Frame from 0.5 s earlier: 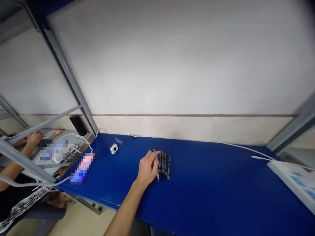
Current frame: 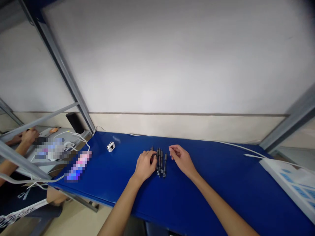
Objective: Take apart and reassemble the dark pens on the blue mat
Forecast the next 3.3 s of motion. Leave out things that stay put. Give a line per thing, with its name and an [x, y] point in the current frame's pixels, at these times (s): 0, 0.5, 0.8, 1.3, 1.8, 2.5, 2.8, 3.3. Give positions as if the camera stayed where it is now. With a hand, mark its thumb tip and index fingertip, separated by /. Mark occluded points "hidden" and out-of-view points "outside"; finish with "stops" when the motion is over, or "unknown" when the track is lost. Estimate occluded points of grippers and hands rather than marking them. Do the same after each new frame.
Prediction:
dark pen with gray grip: [165, 165] [165, 165] [165, 165] [165, 165] [165, 165] [165, 165] [165, 165] [165, 173]
left hand: [155, 157]/[157, 153] [155, 156]/[155, 146] [151, 154]/[152, 144] [152, 155]/[154, 150] [152, 155]/[155, 150] [152, 155]/[155, 150] stops
right hand: [169, 148]/[169, 149] [171, 148]/[170, 150] [171, 149]/[170, 150] [171, 149]/[170, 150] [172, 148]/[171, 150] [172, 148]/[172, 149] [172, 148]/[172, 150] [158, 186]/[155, 159]

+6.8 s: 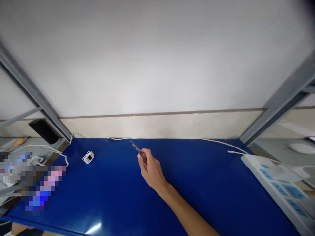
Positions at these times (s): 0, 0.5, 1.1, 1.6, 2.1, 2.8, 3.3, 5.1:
dark gel pen: [138, 150] [140, 150] [146, 152] [149, 151] [144, 155] [143, 153] [142, 153] [140, 154]
right hand: [140, 156]/[140, 153] [140, 156]/[139, 151] [144, 154]/[144, 151] [149, 154]/[147, 156] [143, 158]/[143, 159] [145, 155]/[144, 159] [145, 155]/[144, 158] [142, 157]/[142, 159]

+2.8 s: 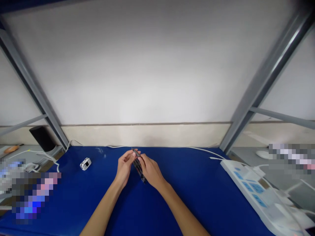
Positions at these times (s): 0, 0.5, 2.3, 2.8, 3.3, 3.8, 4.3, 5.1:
dark gel pen: [138, 156] [137, 156] [136, 158] [136, 159] [135, 154] stops

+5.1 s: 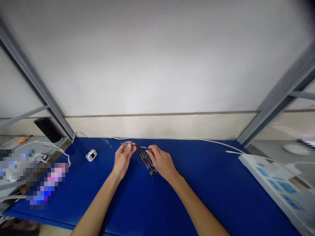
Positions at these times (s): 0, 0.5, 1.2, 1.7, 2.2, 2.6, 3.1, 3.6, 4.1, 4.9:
dark gel pen: [140, 147] [140, 146] [141, 151] [142, 152] [142, 151] [142, 151] [141, 151] [139, 150] [139, 148] [153, 149]
left hand: [130, 144]/[131, 143] [130, 144]/[131, 142] [141, 151]/[142, 148] [143, 153]/[142, 148] [142, 152]/[140, 147] [141, 152]/[140, 148] [141, 151]/[141, 147] [140, 150]/[139, 146] [137, 148]/[137, 146] [150, 160]/[147, 155]
right hand: [148, 151]/[149, 150] [148, 151]/[148, 150] [144, 156]/[145, 154] [145, 156]/[145, 157] [145, 155]/[145, 154] [145, 155]/[144, 155] [145, 155]/[143, 154] [145, 154]/[143, 151] [147, 149]/[147, 151] [151, 145]/[153, 147]

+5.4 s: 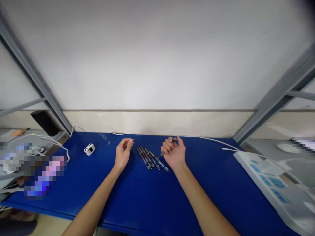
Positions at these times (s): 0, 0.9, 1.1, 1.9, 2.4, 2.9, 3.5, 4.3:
dark gel pen: [169, 146] [170, 146] [163, 145] [117, 150] [119, 145] [117, 150] stops
dark pen with red refill: [144, 159] [144, 159] [144, 159] [142, 150] [141, 145] [144, 144] [139, 146] [140, 146]
left hand: [133, 140]/[133, 140] [136, 143]/[136, 141] [144, 149]/[142, 142] [118, 135]/[123, 138] [122, 144]/[123, 138] [132, 143]/[133, 136] [139, 144]/[140, 144] [138, 144]/[139, 140]
right hand: [177, 135]/[173, 141] [178, 134]/[175, 141] [171, 133]/[168, 140] [138, 159]/[141, 158] [144, 148]/[146, 149] [146, 147]/[145, 146] [141, 151]/[140, 148] [142, 150]/[140, 150]

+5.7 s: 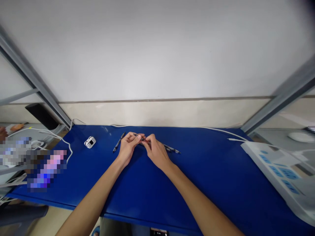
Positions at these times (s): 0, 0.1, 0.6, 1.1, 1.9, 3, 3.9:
left hand: [140, 136]/[138, 136] [140, 136]/[137, 136] [139, 135]/[138, 135] [138, 134]/[136, 135] [121, 127]/[122, 129] [121, 127]/[121, 128] [138, 134]/[138, 133]

